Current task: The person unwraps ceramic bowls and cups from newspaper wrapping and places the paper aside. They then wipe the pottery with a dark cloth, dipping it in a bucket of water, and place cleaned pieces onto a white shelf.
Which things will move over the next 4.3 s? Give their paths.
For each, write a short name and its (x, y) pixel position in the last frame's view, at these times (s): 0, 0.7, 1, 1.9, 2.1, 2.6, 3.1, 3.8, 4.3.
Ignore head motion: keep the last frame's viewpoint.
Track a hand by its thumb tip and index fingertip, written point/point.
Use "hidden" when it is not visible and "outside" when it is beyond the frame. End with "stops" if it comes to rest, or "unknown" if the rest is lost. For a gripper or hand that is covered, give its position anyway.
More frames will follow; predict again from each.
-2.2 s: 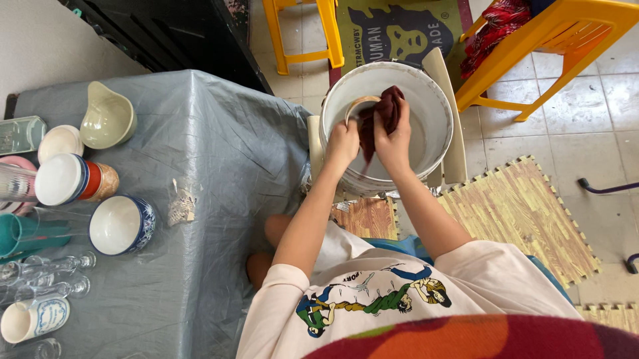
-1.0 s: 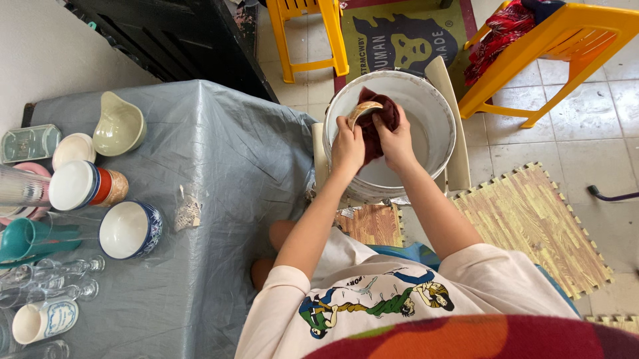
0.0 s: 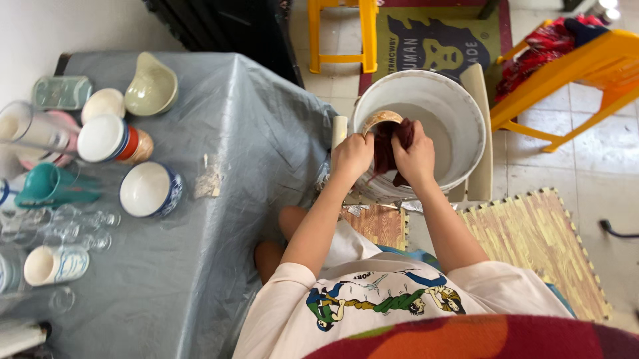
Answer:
dark maroon cloth: (391, 146) (313, 176) (301, 175) (311, 137) (320, 128) (314, 116) (320, 123) (299, 136) (361, 147)
small tan ceramic cup with white inside: (381, 124) (295, 151) (197, 199) (81, 293) (73, 305) outside outside hidden hidden
blue and white patterned bowl: (150, 189) (150, 189) (150, 189) (150, 189) (150, 189) (150, 189) (150, 189) (150, 189) (165, 184)
left hand: (370, 133)/(365, 150) (282, 168)/(286, 182) (189, 212)/(209, 227) (72, 310)/(105, 311) (60, 324)/(90, 323) outside outside (71, 236)/(71, 242) (155, 210)/(144, 208)
right hand: (395, 136)/(406, 132) (310, 167)/(308, 147) (299, 171)/(296, 153) (310, 125)/(313, 109) (320, 116)/(326, 96) (321, 98)/(315, 85) (325, 102)/(321, 92) (303, 121)/(308, 105) (366, 134)/(373, 120)

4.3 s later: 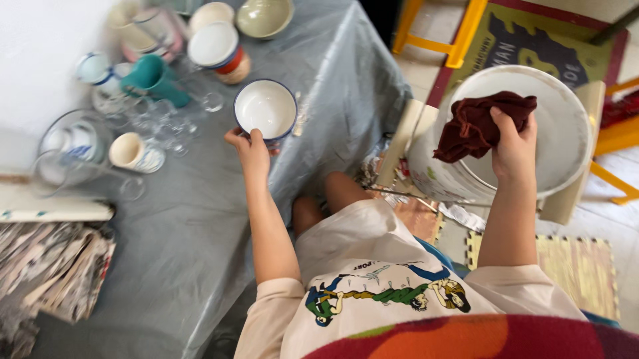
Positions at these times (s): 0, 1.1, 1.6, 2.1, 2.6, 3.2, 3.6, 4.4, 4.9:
dark maroon cloth: (481, 124) (554, 117) (513, 106) (501, 116) (511, 125) (521, 126) (541, 116) (547, 117) (549, 110)
blue and white patterned bowl: (266, 110) (458, 112) (484, 113) (491, 119) (491, 130) (493, 125) (496, 119) (500, 112) (498, 104)
left hand: (254, 130)/(242, 126) (450, 119)/(442, 94) (489, 114)/(487, 87) (489, 120)/(496, 94) (490, 128)/(495, 104) (490, 124)/(496, 101) (495, 127)/(488, 102) (499, 121)/(487, 117) (491, 110)/(487, 113)
right hand: (495, 111)/(507, 98) (567, 113)/(575, 100) (514, 115)/(532, 86) (490, 130)/(501, 109) (495, 145)/(504, 138) (502, 146)/(507, 139) (536, 122)/(533, 123) (535, 123)/(553, 119) (538, 118)/(559, 109)

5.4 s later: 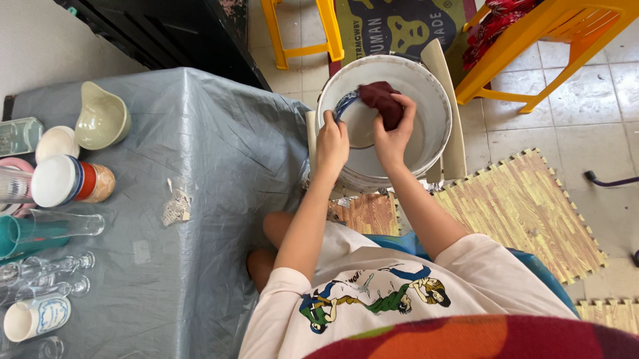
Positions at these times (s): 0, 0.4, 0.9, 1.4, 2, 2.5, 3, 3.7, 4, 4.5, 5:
dark maroon cloth: (382, 102) (380, 105) (370, 104) (376, 103) (375, 115) (373, 119) (354, 145) (330, 155) stops
blue and white patterned bowl: (356, 118) (352, 117) (345, 118) (347, 116) (345, 120) (342, 119) (304, 117) (221, 149) outside hidden hidden
left hand: (339, 119)/(333, 113) (336, 123)/(337, 134) (328, 124)/(326, 131) (335, 125)/(335, 130) (340, 138)/(346, 136) (337, 137)/(349, 142) (293, 135)/(313, 142) (219, 159)/(229, 164) (58, 186)/(17, 161) outside outside
right hand: (380, 116)/(393, 96) (379, 120)/(388, 96) (375, 120)/(380, 94) (377, 120)/(388, 94) (367, 130)/(380, 111) (364, 131)/(377, 112) (352, 165)/(350, 143) (257, 147)/(253, 121) (86, 171)/(53, 138) outside outside

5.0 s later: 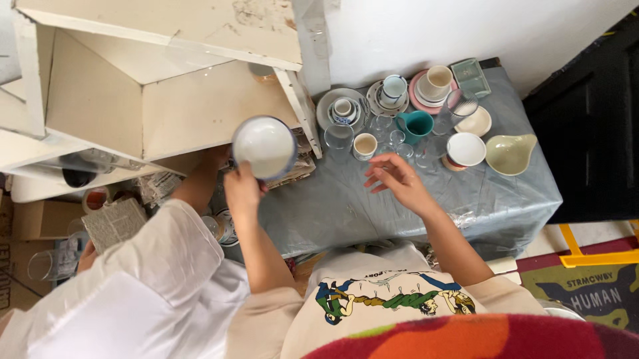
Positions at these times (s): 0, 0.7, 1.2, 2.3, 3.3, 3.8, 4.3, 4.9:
dark maroon cloth: (471, 347) (471, 347) (471, 347) (471, 347) outside outside stops
blue and white patterned bowl: (265, 148) (212, 82) (211, 86) (211, 86) hidden hidden hidden hidden
tall clear drinking glass: (338, 143) (338, 143) (338, 143) (387, 181) (505, 357) (478, 332) outside outside
left hand: (244, 160)/(261, 182) (195, 85)/(215, 104) (271, 153)/(252, 151) (394, 203)/(379, 161) outside/(522, 349) (491, 342)/(500, 341) outside outside/(503, 340)
right hand: (378, 172)/(371, 161) (416, 167)/(412, 164) (393, 171)/(395, 164) (419, 234)/(423, 228) outside outside stops

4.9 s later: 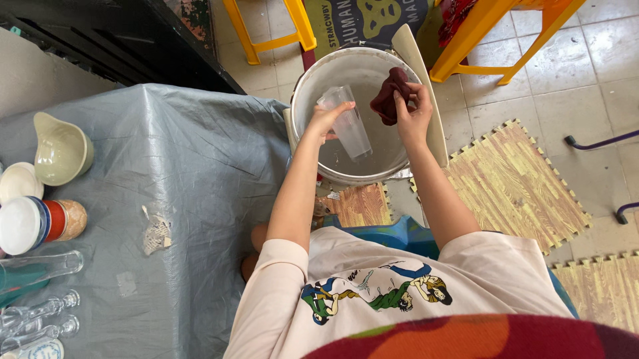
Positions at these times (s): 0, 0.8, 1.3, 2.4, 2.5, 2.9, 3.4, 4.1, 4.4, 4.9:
dark maroon cloth: (390, 97) (370, 128) (364, 130) (365, 109) (373, 117) (369, 129) (375, 126) (370, 131) (386, 113) (358, 171)
tall clear drinking glass: (345, 123) (333, 113) (333, 118) (355, 115) (356, 121) (331, 139) (335, 135) (334, 125) (318, 103) (247, 139)
left hand: (356, 103)/(330, 104) (344, 95)/(326, 100) (331, 96)/(335, 97) (370, 134)/(346, 96) (367, 142)/(350, 99) (362, 150)/(362, 108) (360, 154)/(375, 116) (355, 142)/(368, 101) (338, 109)/(306, 74) (225, 127)/(225, 107)
right hand: (395, 92)/(402, 86) (346, 139)/(348, 119) (359, 120)/(361, 119) (358, 99)/(370, 88) (356, 108)/(370, 94) (357, 129)/(351, 131) (360, 141)/(353, 138) (373, 111)/(367, 112) (400, 119)/(398, 112) (368, 185)/(358, 172)

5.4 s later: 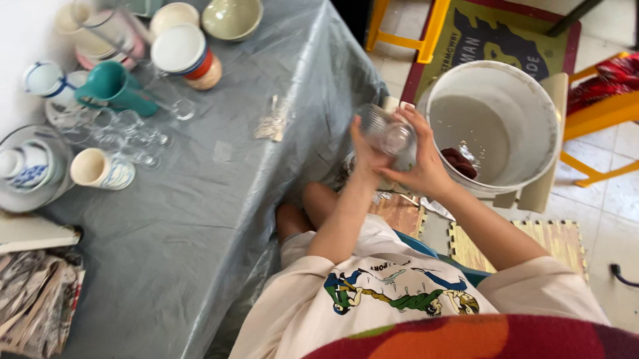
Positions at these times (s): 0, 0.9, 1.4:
tall clear drinking glass: (384, 133) outside outside
left hand: (356, 116)/(393, 112) outside outside
right hand: (381, 170)/(407, 119) (103, 60)/outside outside

